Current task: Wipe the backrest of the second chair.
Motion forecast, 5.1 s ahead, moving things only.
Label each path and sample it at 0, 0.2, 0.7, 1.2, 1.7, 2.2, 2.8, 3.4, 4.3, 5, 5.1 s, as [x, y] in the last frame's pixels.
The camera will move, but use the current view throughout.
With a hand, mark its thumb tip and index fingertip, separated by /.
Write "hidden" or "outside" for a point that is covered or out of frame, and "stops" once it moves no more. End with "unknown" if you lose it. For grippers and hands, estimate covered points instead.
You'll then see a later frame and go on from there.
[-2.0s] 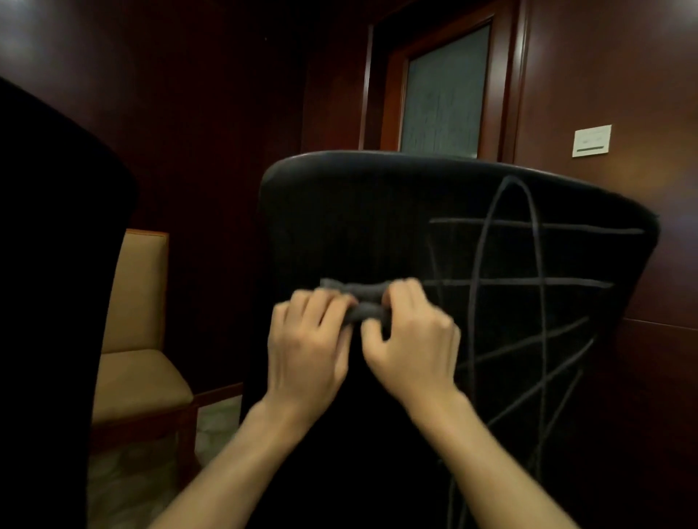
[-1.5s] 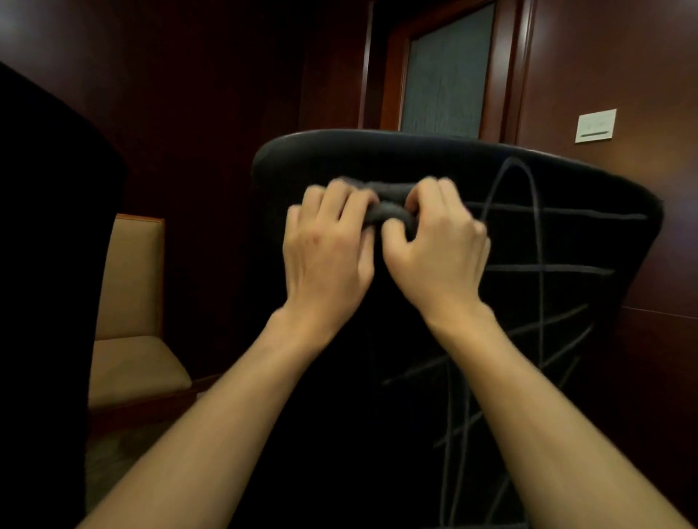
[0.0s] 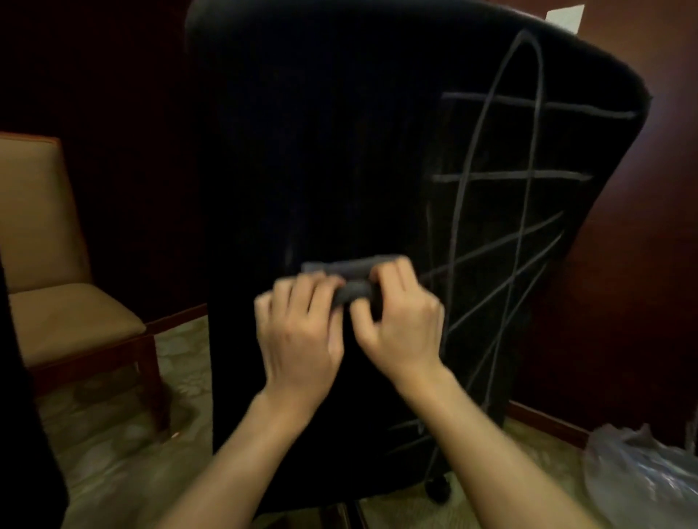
grey cleaning cloth: [352, 280] [343, 332] [306, 338] [370, 194] [392, 174] [378, 244] [451, 89] [441, 148] [402, 262] [403, 324] [394, 376]
left hand: [335, 303]/[331, 280] [325, 351]/[325, 330] [296, 361]/[291, 337] [355, 223]/[348, 198] [371, 205]/[362, 176] [365, 269]/[358, 247] [426, 128]/[418, 95] [424, 167]/[418, 143] [387, 283]/[375, 258] [389, 345]/[385, 324] [386, 399]/[383, 377]
right hand: [360, 294]/[374, 283] [349, 347]/[360, 334] [319, 353]/[326, 332] [383, 218]/[396, 204] [409, 197]/[422, 183] [387, 266]/[398, 253] [455, 123]/[475, 99] [448, 169]/[463, 155] [420, 279]/[424, 268] [409, 348]/[422, 323] [403, 405]/[410, 378]

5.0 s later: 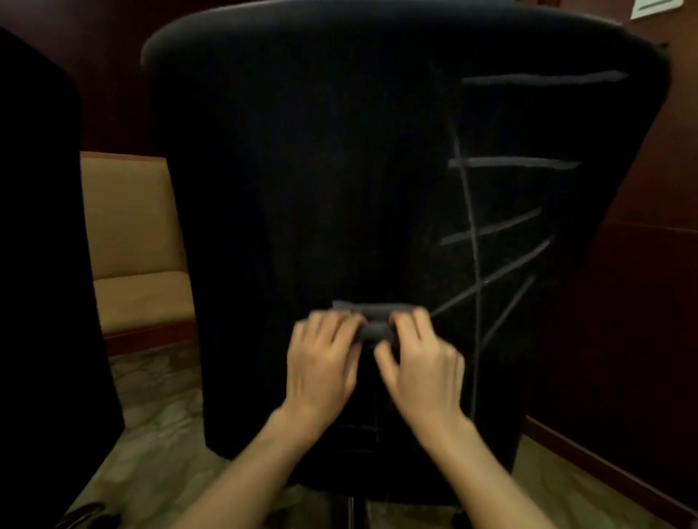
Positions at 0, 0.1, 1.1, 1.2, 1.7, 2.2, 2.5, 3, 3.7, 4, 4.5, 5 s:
grey cleaning cloth: [375, 322] [369, 375] [359, 283] [357, 320] [361, 283] [356, 296] [344, 409] [320, 409] [315, 465] [340, 388] [326, 430] [315, 438]
left hand: [356, 340]/[357, 320] [354, 395]/[357, 374] [340, 302]/[338, 279] [339, 341]/[338, 317] [343, 304]/[339, 283] [333, 314]/[333, 293] [329, 427]/[327, 403] [304, 428]/[304, 409] [304, 483]/[302, 470] [327, 401]/[324, 388] [315, 448]/[313, 435] [303, 451]/[298, 437]
right hand: [381, 347]/[394, 323] [376, 406]/[385, 380] [368, 302]/[381, 283] [364, 343]/[376, 322] [374, 300]/[383, 280] [370, 314]/[379, 296] [354, 429]/[360, 406] [331, 425]/[336, 412] [324, 484]/[330, 469] [352, 400]/[358, 388] [338, 447]/[342, 434] [325, 450]/[329, 439]

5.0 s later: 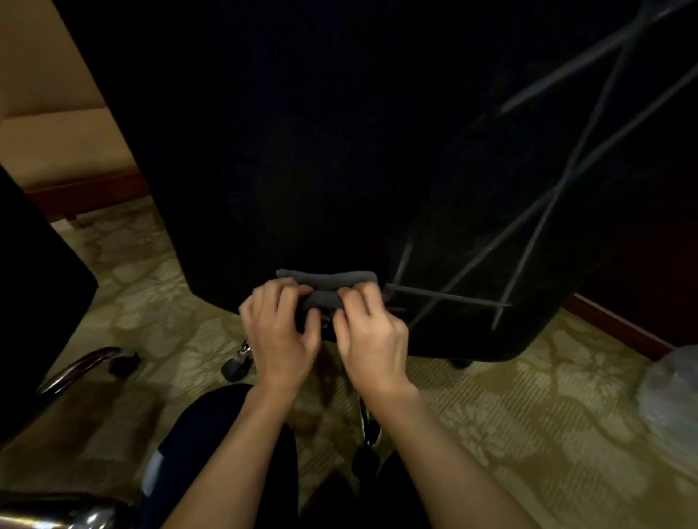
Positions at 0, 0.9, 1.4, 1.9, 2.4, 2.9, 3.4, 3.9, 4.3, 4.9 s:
grey cleaning cloth: [325, 291] [364, 261] [387, 283] [414, 279] [484, 266] [441, 325] [479, 299] [488, 279] [593, 85] outside
left hand: [311, 305]/[304, 290] [349, 278]/[343, 249] [365, 299]/[363, 274] [395, 298]/[390, 272] [455, 284]/[458, 256] [414, 346]/[418, 318] [444, 320]/[455, 288] [444, 301]/[459, 268] [523, 124]/[540, 77] [531, 21]/outside
right hand: [339, 304]/[343, 293] [375, 284]/[384, 263] [400, 300]/[408, 282] [426, 292]/[437, 280] [494, 286]/[511, 272] [443, 345]/[459, 332] [478, 318]/[498, 306] [488, 297]/[505, 280] [605, 115]/[626, 85] outside

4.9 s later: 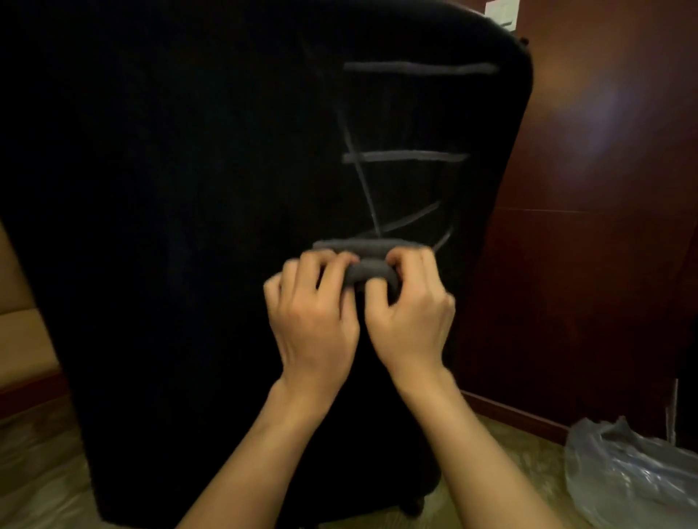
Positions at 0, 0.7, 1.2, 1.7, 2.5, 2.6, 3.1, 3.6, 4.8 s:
grey cleaning cloth: [371, 262] [344, 260] [341, 204] [352, 71] [392, 147] [421, 69] [437, 132] [434, 237] [425, 378]
left hand: [345, 287]/[344, 260] [322, 285]/[321, 259] [315, 229]/[313, 199] [324, 116]/[319, 74] [363, 169]/[362, 140] [384, 103]/[387, 64] [405, 158]/[407, 130] [408, 253]/[413, 233] [401, 393]/[407, 381]
right hand: [376, 275]/[384, 263] [357, 267]/[362, 260] [351, 211]/[357, 203] [368, 85]/[377, 85] [400, 160]/[408, 155] [433, 80]/[441, 73] [443, 143]/[451, 135] [439, 249]/[445, 241] [424, 391]/[426, 375]

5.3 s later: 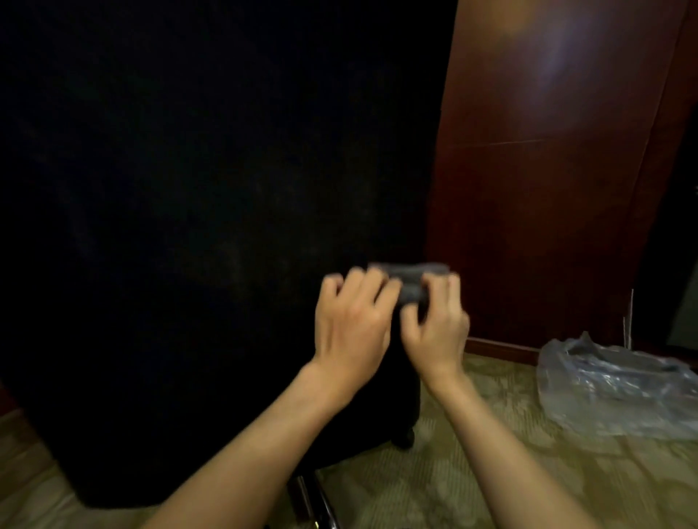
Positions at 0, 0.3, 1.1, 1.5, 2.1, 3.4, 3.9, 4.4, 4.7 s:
grey cleaning cloth: [410, 281] [387, 397] [228, 137] [238, 298] [109, 241] [24, 378] [129, 359] [147, 287] [187, 367]
left hand: [386, 301]/[391, 282] [364, 416]/[373, 400] [196, 179]/[194, 136] [212, 319]/[209, 290] [94, 270]/[81, 238] [28, 407]/[24, 384] [114, 384]/[107, 361] [128, 319]/[124, 291] [187, 387]/[175, 360]
right hand: [408, 300]/[420, 276] [381, 414]/[393, 392] [241, 160]/[253, 134] [240, 313]/[251, 282] [128, 258]/[141, 233] [34, 384]/[57, 389] [164, 378]/[165, 367] [149, 308]/[174, 288] [194, 386]/[215, 371]

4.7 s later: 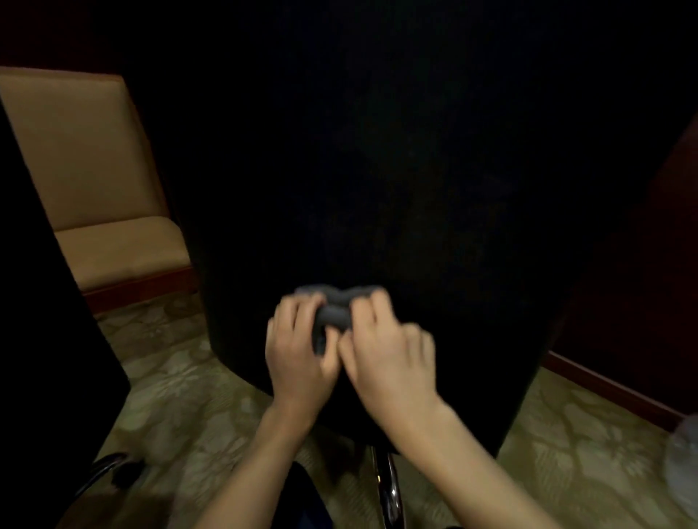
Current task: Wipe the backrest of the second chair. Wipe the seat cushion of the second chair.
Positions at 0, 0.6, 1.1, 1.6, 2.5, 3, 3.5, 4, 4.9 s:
grey cleaning cloth: [336, 308] [498, 311] [494, 362] [378, 421] [300, 431] [384, 425] [343, 418] [332, 402] [400, 391]
black swivel chair with chalk marks: [382, 196] [382, 196] [382, 196] [360, 243] [340, 295] [346, 308] [335, 313] [325, 310] [324, 304]
left hand: [330, 325]/[325, 298] [465, 334]/[463, 303] [470, 382]/[467, 352] [365, 446]/[352, 415] [282, 449]/[271, 415] [395, 452]/[381, 427] [330, 428]/[330, 427] [318, 411]/[316, 411] [392, 399]/[390, 397]
right hand: [345, 328]/[359, 319] [513, 334]/[528, 307] [514, 378]/[520, 355] [399, 443]/[396, 421] [317, 462]/[317, 432] [412, 434]/[406, 421] [356, 427]/[368, 424] [346, 410]/[353, 408] [418, 402]/[424, 402]

